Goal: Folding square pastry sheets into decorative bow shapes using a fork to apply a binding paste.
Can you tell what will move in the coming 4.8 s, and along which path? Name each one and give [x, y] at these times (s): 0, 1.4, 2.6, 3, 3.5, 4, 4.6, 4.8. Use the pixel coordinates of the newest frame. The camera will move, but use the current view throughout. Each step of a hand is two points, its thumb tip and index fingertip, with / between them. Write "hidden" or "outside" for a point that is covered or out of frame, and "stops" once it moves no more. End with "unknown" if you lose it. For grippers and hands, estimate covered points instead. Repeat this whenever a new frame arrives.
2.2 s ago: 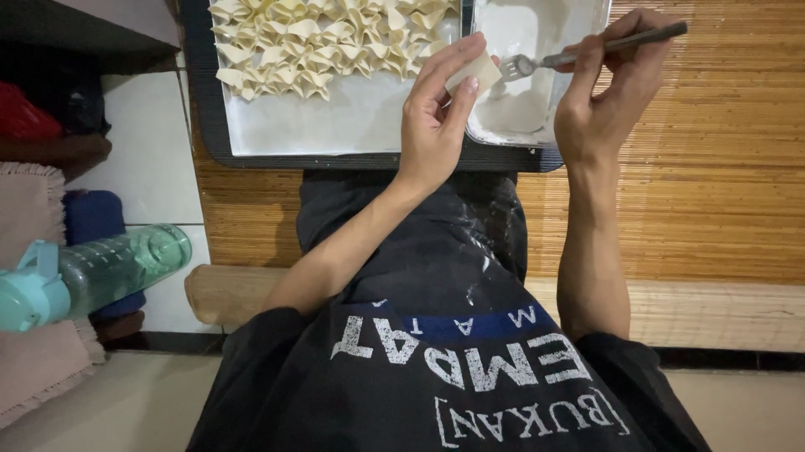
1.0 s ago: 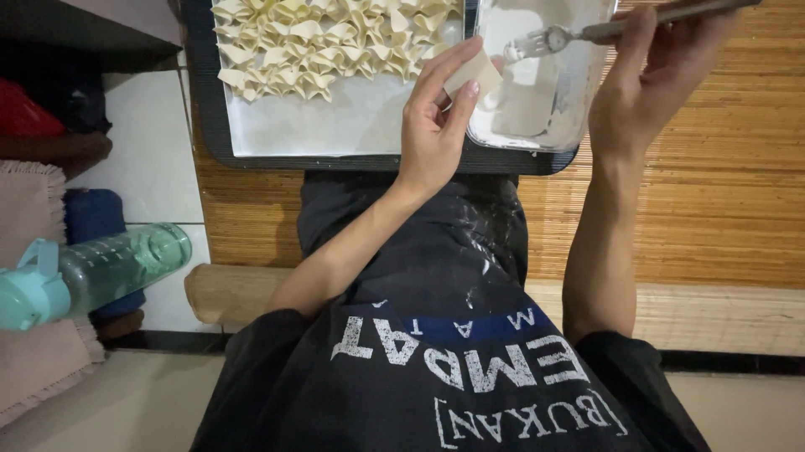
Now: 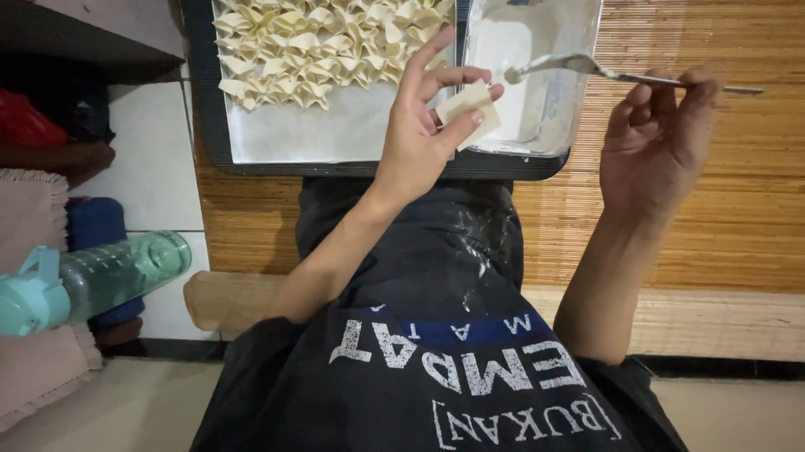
metal fork: [629, 78] [579, 103] [545, 142] [476, 118] stops
square pastry sheet: [468, 114] [495, 118] [452, 106] [481, 142] [465, 137] [493, 135] [483, 143] [476, 139]
left hand: [476, 121]/[449, 35] [481, 124]/[465, 24] [400, 102]/[412, 22] [444, 146]/[455, 76] [445, 166]/[438, 78] [486, 176]/[445, 78] [483, 161]/[454, 94] [481, 159]/[458, 102]
right hand: [710, 93]/[693, 78] [640, 86]/[629, 78] [599, 146]/[612, 114] [536, 169]/[553, 135] [495, 137]/[507, 118] [528, 129]/[537, 116] [521, 149]/[519, 131] [484, 160]/[499, 138]

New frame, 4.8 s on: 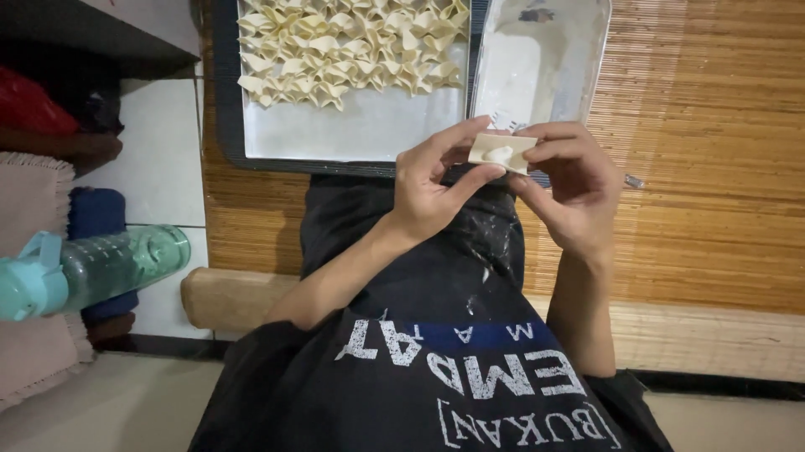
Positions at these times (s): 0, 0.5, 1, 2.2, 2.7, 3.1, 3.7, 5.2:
square pastry sheet: [502, 152] [502, 170] [503, 177] [522, 177] [537, 158] [525, 144] [507, 138] [518, 163]
left hand: [506, 172]/[488, 116] [508, 176]/[489, 126] [506, 179]/[482, 123] [520, 174]/[497, 119] [531, 193]/[518, 124] [522, 175]/[514, 132] [511, 167]/[479, 113] [505, 163]/[517, 143]
right hand: [508, 172]/[524, 152] [506, 178]/[522, 173] [504, 177]/[523, 178] [513, 192]/[530, 173] [533, 160]/[541, 147] [531, 152]/[545, 143] [530, 143]/[526, 139] [530, 166]/[540, 150]

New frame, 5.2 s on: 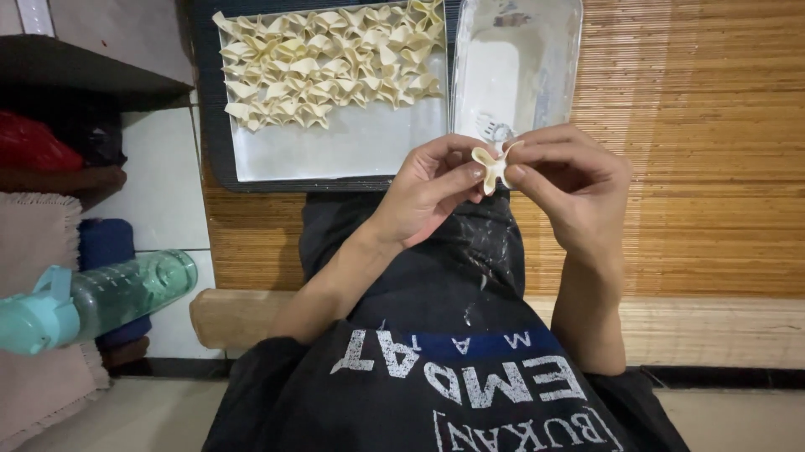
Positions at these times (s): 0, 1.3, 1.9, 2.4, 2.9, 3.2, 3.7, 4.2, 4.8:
square pastry sheet: [496, 167] [506, 167] [514, 167] [516, 170] [511, 154] [515, 172] [519, 184] [522, 156] [527, 183]
left hand: [482, 168]/[493, 147] [491, 169]/[500, 152] [507, 175]/[506, 159] [512, 178]/[507, 165] [507, 170]/[504, 157] [510, 179]/[478, 145] [515, 183]/[485, 149] [508, 174]/[479, 139] [521, 197]/[486, 137]
right hand: [508, 169]/[516, 152] [512, 174]/[523, 160] [511, 166]/[523, 150] [515, 167]/[521, 159] [501, 168]/[519, 153] [514, 172]/[519, 162] [511, 189]/[525, 174] [515, 162]/[528, 153] [517, 178]/[525, 169]

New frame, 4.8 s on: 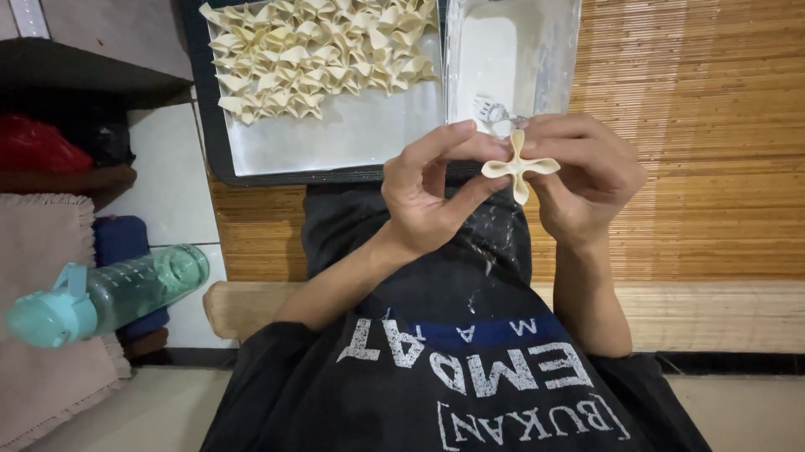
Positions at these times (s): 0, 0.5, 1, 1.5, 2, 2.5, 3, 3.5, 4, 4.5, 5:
square pastry sheet: [518, 166] [515, 174] [514, 144] [503, 158] [485, 163] [486, 152] [428, 169] [311, 167] [283, 131] [291, 118] [291, 110]
left hand: [513, 181]/[470, 119] [514, 178]/[472, 125] [499, 162]/[459, 119] [505, 165]/[470, 120] [491, 162]/[454, 125] [475, 163]/[445, 137] [449, 164]/[413, 137] [342, 158]/[308, 138] [324, 154]/[313, 130] [329, 152]/[320, 133] [336, 152]/[324, 125]
right hand: [507, 161]/[516, 152] [504, 165]/[514, 157] [498, 156]/[520, 142] [507, 153]/[516, 144] [498, 158]/[507, 148] [500, 146]/[512, 136] [454, 153]/[456, 151] [356, 158]/[352, 148] [324, 119]/[322, 110] [336, 108]/[329, 100] [336, 143]/[331, 120]

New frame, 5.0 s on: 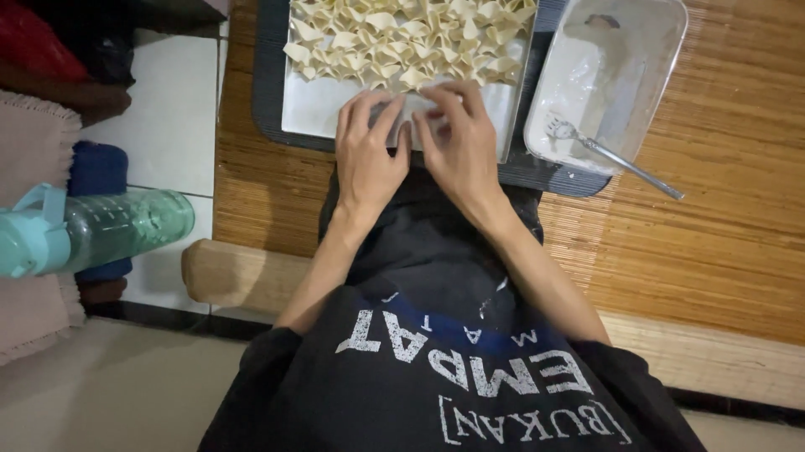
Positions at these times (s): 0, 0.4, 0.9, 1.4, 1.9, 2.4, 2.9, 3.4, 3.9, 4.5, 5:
clear plastic box of pastry sheets: hidden hidden hidden outside [481, 231] [477, 240] [476, 244] [479, 246] [466, 231] [431, 197] [412, 172]
clear plastic lid: hidden hidden hidden outside [483, 229] [480, 239] [479, 242] [486, 249] [472, 273] [459, 271] [448, 269]
right hand: [418, 119]/[423, 93] [566, 270]/[557, 257] unknown

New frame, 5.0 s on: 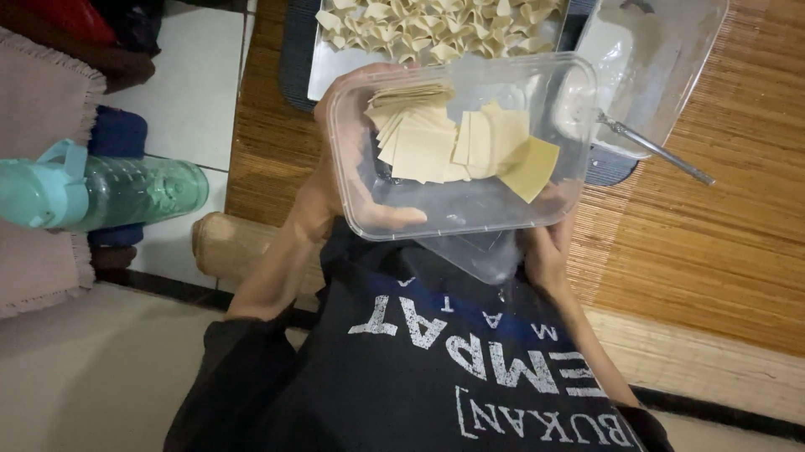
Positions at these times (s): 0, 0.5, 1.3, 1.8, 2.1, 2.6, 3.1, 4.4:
clear plastic box of pastry sheets: [460, 147] [497, 163] [534, 184] [534, 182] [530, 179] [514, 172] [394, 116] [306, 85]
small stack of pastry sheets: [411, 95] [411, 95] [411, 95] [499, 125] [484, 121] [479, 105] [537, 55] [472, 105]
left hand: [430, 215]/[397, 76] [452, 221]/[437, 91] [491, 238]/[498, 108] [491, 238]/[491, 113] [487, 237]/[483, 109] [478, 229]/[463, 100] [414, 166]/[342, 71] [347, 146]/[239, 58]
right hand: [529, 224]/[539, 181] [589, 238]/[603, 226] [511, 153]/[533, 126] [509, 147]/[516, 146] [510, 147]/[509, 138] [524, 130]/[524, 112] [596, 60]/[606, 31] [494, 90]/[491, 83]

